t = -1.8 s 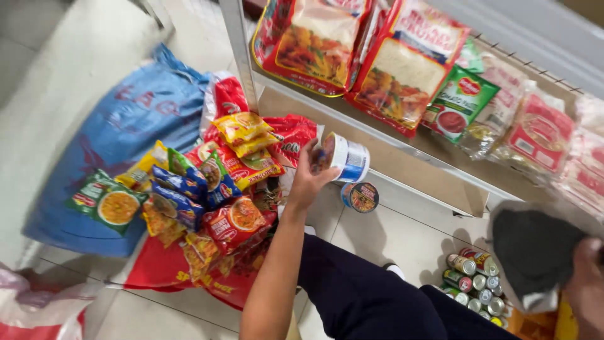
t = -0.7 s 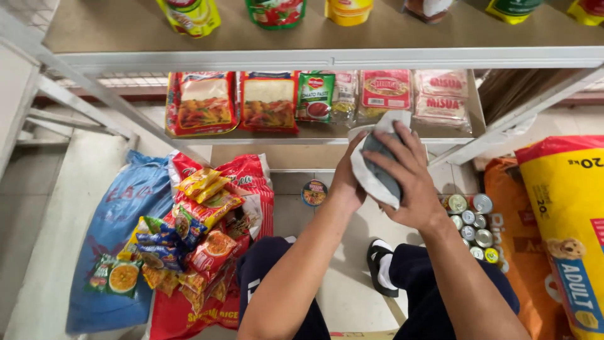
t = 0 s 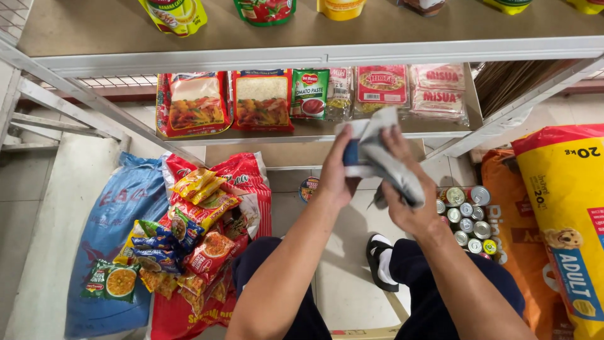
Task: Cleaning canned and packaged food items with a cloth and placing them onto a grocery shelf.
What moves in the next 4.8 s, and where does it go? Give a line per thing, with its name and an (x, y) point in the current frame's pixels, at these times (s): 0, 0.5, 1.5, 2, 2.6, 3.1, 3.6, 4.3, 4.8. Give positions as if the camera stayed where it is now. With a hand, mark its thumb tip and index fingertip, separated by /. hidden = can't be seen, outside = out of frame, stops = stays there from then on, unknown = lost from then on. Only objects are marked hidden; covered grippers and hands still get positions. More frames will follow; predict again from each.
white and blue instant noodle cup: (357, 149) (354, 133) (366, 137) (350, 144) (355, 138) (352, 153) (363, 161) (348, 150) (365, 145)
gray cleaning cloth: (389, 161) (370, 167) (387, 175) (381, 161) (381, 172) (386, 153) (393, 143) (380, 153) (402, 145)
left hand: (349, 131)/(369, 132) (333, 123)/(356, 123) (348, 124)/(376, 138) (343, 126)/(369, 129) (344, 124)/(365, 133) (348, 128)/(375, 133) (358, 133)/(377, 140) (349, 128)/(368, 128) (350, 126)/(359, 116)
right hand: (392, 176)/(388, 142) (366, 189)/(355, 161) (384, 205)/(365, 191) (379, 189)/(360, 172) (385, 193)/(359, 182) (380, 184)/(359, 167) (390, 168)/(374, 136) (384, 182)/(358, 161) (412, 157)/(406, 106)

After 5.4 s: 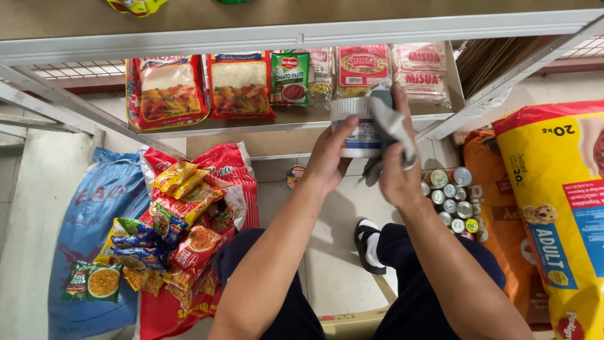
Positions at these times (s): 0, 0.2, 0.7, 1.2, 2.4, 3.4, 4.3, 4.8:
white and blue instant noodle cup: (359, 127) (341, 122) (359, 134) (335, 123) (351, 137) (350, 131) (346, 137) (344, 128)
gray cleaning cloth: (389, 132) (362, 155) (398, 128) (398, 159) (414, 169) (385, 168) (395, 178) (379, 174)
left hand: (349, 119)/(358, 116) (334, 117)/(351, 116) (341, 116)/(367, 119) (304, 109)/(333, 105) (333, 114)/(355, 116) (334, 113)/(350, 116) (328, 112)/(344, 113) (330, 111)/(328, 105)
right hand: (403, 144)/(399, 92) (365, 177)/(351, 154) (376, 146)/(394, 102) (386, 171)/(369, 143) (416, 172)/(396, 157) (383, 178)/(373, 165) (392, 186)/(372, 175) (377, 184)/(360, 174)

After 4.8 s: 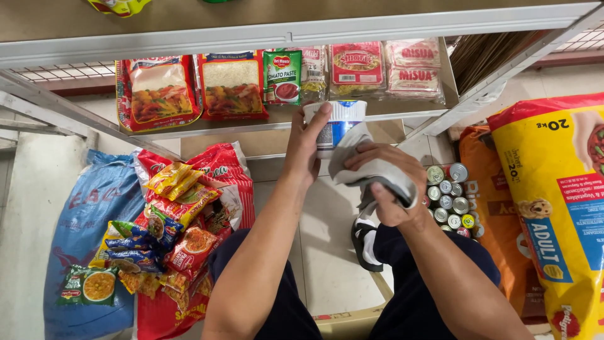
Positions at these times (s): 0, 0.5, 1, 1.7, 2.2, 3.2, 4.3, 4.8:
gray cleaning cloth: (372, 170) (371, 164) (364, 167) (392, 147) (386, 160) (365, 151) (358, 131) (368, 123)
left hand: (322, 107)/(320, 101) (314, 105)/(322, 99) (313, 102)/(318, 98) (331, 110)/(330, 99) (316, 106)/(320, 95) (325, 111)/(319, 96) (322, 108)/(324, 94) (333, 114)/(331, 97)
right hand: (370, 180)/(353, 170) (371, 173)/(353, 154) (366, 178)/(349, 163) (402, 155)/(379, 133) (394, 169)/(368, 152) (365, 173)/(347, 149) (358, 159)/(356, 119) (374, 143)/(368, 97)

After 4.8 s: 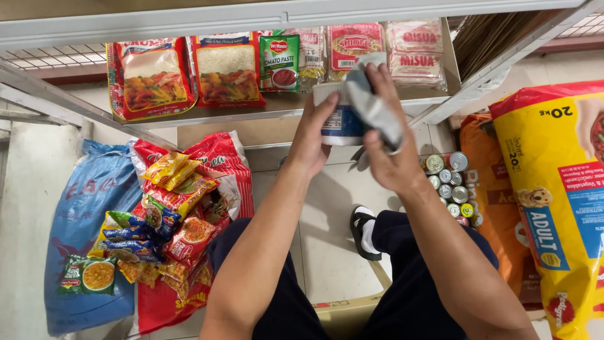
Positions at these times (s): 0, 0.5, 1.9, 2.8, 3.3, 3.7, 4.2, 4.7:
white and blue instant noodle cup: (340, 115) (355, 112) (334, 113) (339, 118) (329, 117) (331, 109) (326, 118) (328, 120)
gray cleaning cloth: (373, 108) (397, 103) (368, 115) (394, 132) (376, 134) (359, 148) (362, 130) (363, 126)
left hand: (335, 99)/(333, 82) (336, 92)/(339, 79) (321, 90)/(335, 83) (325, 95)/(328, 79) (325, 94)/(328, 85) (311, 90)/(324, 88) (321, 94)/(321, 83) (330, 94)/(320, 85)
right hand: (378, 129)/(372, 80) (410, 120)/(386, 77) (357, 134)/(346, 105) (405, 135)/(389, 112) (377, 153)/(359, 124) (351, 164)/(339, 156) (360, 153)/(340, 137) (361, 145)/(342, 126)

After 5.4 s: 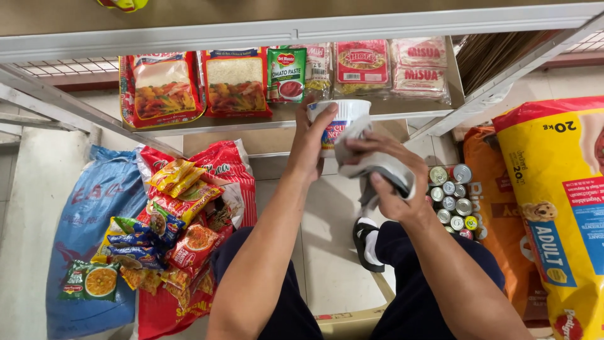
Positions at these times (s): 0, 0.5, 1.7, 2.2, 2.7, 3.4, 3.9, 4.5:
white and blue instant noodle cup: (336, 124) (334, 122) (335, 123) (334, 121) (329, 112) (325, 106) stops
gray cleaning cloth: (374, 164) (366, 158) (369, 161) (371, 149) (358, 137) (357, 135) (355, 135) (351, 138)
left hand: (330, 107)/(317, 94) (323, 104)/(320, 93) (323, 110)/(318, 94) (326, 108)/(326, 95) (331, 104)/(333, 99) (324, 107)/(353, 108) (320, 105)/(356, 111) (324, 107)/(358, 108)
right hand: (372, 174)/(354, 163) (362, 176)/(348, 161) (368, 178)/(351, 162) (366, 167)/(350, 149) (351, 164)/(335, 138) (341, 162)/(335, 134) (329, 172)/(332, 135) (331, 164)/(338, 126)

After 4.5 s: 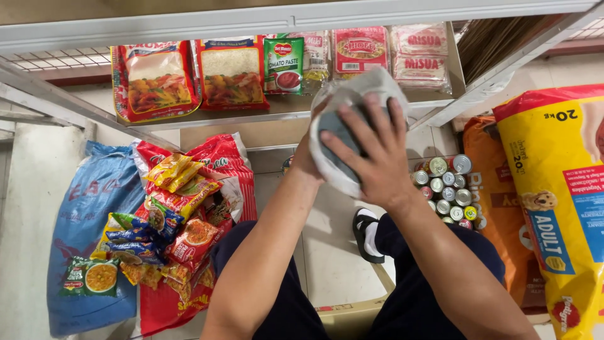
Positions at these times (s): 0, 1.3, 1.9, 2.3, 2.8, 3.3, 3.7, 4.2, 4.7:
white and blue instant noodle cup: (323, 99) (358, 109) (354, 117) (348, 119) (345, 119) (352, 114) (345, 114) (337, 121) (358, 124)
gray cleaning cloth: (353, 128) (429, 108) (405, 108) (378, 114) (373, 115) (390, 111) (376, 114) (368, 122) (403, 124)
left hand: (324, 97)/(359, 98) (372, 138)/(318, 70) (360, 149)/(335, 85) (357, 148)/(336, 87) (352, 148)/(332, 86) (358, 141)/(330, 83) (360, 145)/(331, 83) (341, 111)/(339, 98) (328, 103)/(351, 100)
right hand: (332, 156)/(340, 116) (437, 120)/(419, 100) (399, 116)/(415, 81) (372, 131)/(372, 94) (366, 144)/(366, 103) (384, 120)/(386, 88) (373, 131)/(372, 98) (364, 154)/(371, 101) (410, 128)/(403, 100)

